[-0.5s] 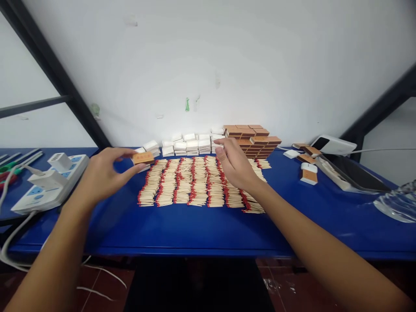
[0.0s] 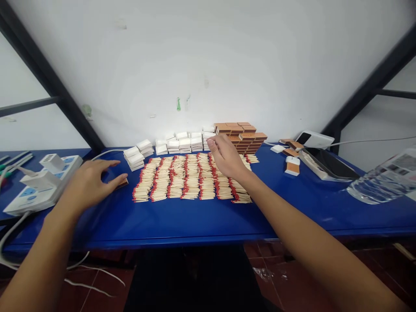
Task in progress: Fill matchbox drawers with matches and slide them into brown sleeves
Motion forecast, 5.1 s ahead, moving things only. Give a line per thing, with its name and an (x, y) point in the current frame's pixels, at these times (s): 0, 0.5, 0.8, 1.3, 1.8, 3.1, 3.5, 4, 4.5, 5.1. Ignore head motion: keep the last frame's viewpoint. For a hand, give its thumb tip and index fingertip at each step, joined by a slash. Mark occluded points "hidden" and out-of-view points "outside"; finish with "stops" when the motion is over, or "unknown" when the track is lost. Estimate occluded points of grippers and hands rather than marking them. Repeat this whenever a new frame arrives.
white matchbox drawer: (131, 152) (136, 150) (148, 147) (183, 159) (187, 165) (186, 166) (187, 166) (187, 166) (188, 167) (189, 169)
red-tipped match: hidden hidden hidden hidden hidden hidden hidden (206, 172) (195, 167) hidden
left hand: (127, 174)/(121, 166) (137, 160)/(133, 161) (162, 149)/(158, 149) (184, 166)/(183, 156) (187, 171)/(189, 161) (187, 173)/(189, 160) (187, 172)/(188, 159) (187, 173)/(189, 160) (189, 174)/(191, 160) (193, 176)/(198, 162)
right hand: (209, 141)/(207, 146) (210, 141)/(210, 149) (209, 162)/(212, 164) (209, 173)/(211, 174) (209, 172)/(213, 174) (204, 168)/(212, 170) (208, 172)/(213, 174) (210, 172)/(213, 174) (201, 169)/(203, 170) (200, 173)/(201, 176)

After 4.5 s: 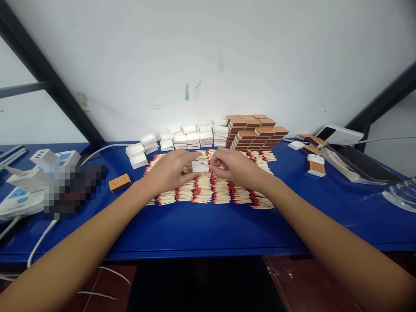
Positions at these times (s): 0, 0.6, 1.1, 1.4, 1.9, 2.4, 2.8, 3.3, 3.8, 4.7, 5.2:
left hand: (198, 173)/(201, 157) (203, 176)/(209, 159) (196, 167)/(198, 151) (195, 167)/(198, 151) (196, 168)/(198, 151) (196, 168)/(198, 152) (196, 168)/(199, 152) (200, 172)/(203, 156) (206, 176)/(212, 160) (198, 167)/(201, 150) (199, 170)/(202, 153)
right hand: (213, 167)/(214, 169) (211, 172)/(212, 175) (222, 165)/(224, 168) (213, 167)/(225, 174) (221, 183)/(228, 183) (217, 183)/(224, 184) (220, 185)/(225, 186) (214, 169)/(220, 173) (209, 171)/(213, 173) (218, 181)/(224, 182) (215, 169)/(222, 172)

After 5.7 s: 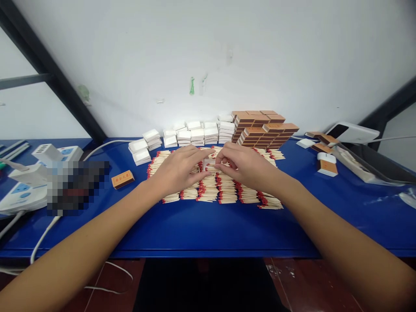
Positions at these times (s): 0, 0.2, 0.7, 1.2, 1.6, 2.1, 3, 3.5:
white matchbox drawer: (209, 164) (209, 164) (209, 164) (209, 165) (209, 165) (209, 162) (203, 153) (204, 155)
left hand: (211, 172)/(216, 153) (212, 172)/(218, 154) (213, 173)/(219, 153) (208, 173)/(219, 152) (209, 174)/(217, 150) (210, 172)/(212, 150) (202, 162)/(202, 142) (202, 163)/(202, 142)
right hand: (217, 165)/(219, 167) (216, 165)/(219, 167) (216, 165)/(219, 167) (217, 165)/(219, 167) (217, 164)/(219, 166) (218, 161)/(220, 165) (225, 173)/(232, 177) unknown

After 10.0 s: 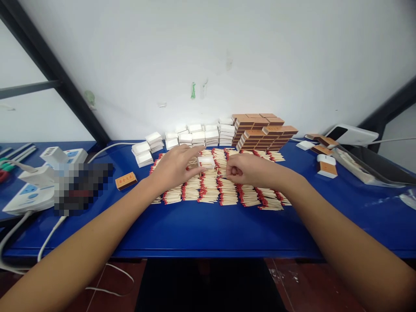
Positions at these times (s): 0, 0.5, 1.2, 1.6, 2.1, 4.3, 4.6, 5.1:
left hand: (206, 169)/(206, 148) (205, 169)/(207, 148) (213, 175)/(216, 153) (207, 169)/(209, 147) (207, 168)/(206, 147) (206, 169)/(207, 148) (208, 172)/(210, 151) (209, 173)/(213, 152)

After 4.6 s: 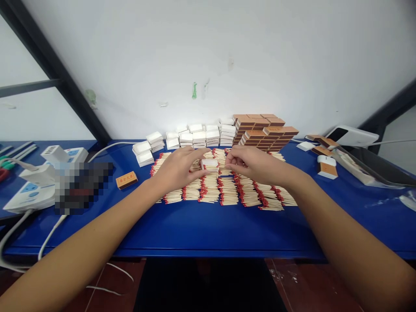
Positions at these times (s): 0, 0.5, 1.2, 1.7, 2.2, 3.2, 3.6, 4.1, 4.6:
right hand: (226, 164)/(231, 169) (223, 163)/(225, 167) (235, 179)/(239, 181) (225, 164)/(227, 168) (228, 168)/(230, 172) (232, 181)/(236, 182) (233, 178)/(237, 180) (223, 179)/(228, 181) (228, 180)/(230, 182)

